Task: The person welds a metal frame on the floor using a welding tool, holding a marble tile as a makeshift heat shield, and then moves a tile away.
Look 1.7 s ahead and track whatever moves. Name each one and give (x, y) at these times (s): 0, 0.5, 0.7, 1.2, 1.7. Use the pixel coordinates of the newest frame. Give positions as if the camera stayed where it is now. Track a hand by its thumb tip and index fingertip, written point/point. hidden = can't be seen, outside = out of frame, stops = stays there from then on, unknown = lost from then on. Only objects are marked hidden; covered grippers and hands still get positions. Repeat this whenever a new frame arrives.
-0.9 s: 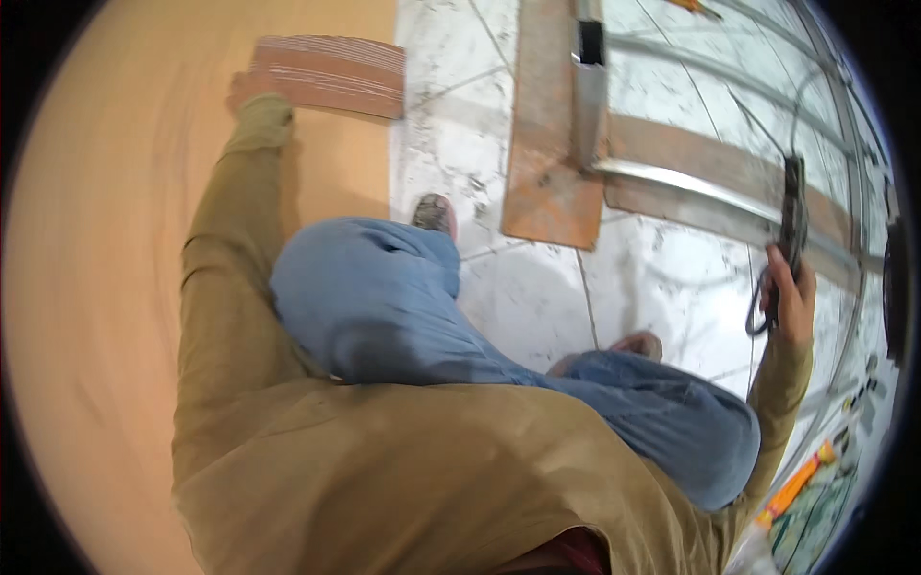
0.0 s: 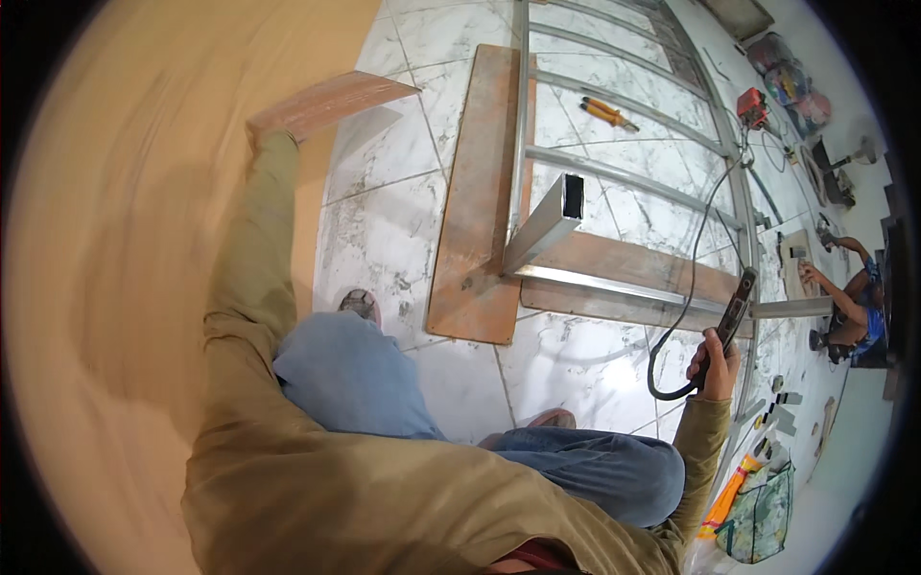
reddish-brown rectangular tile: (331, 101) (379, 113) (390, 101) (406, 126) (423, 100)
black welding electrode holder with cable: (728, 322) (726, 336) (725, 340) (695, 334) (689, 336)
left hand: (272, 109)/(274, 112) (339, 142)/(343, 149) (353, 127)/(358, 132) (441, 107)/(440, 112) (400, 122)/(403, 127)
right hand: (712, 329)/(707, 337) (704, 348)/(701, 353) (701, 354)/(700, 356) (671, 352)/(670, 353) (667, 353)/(669, 358)

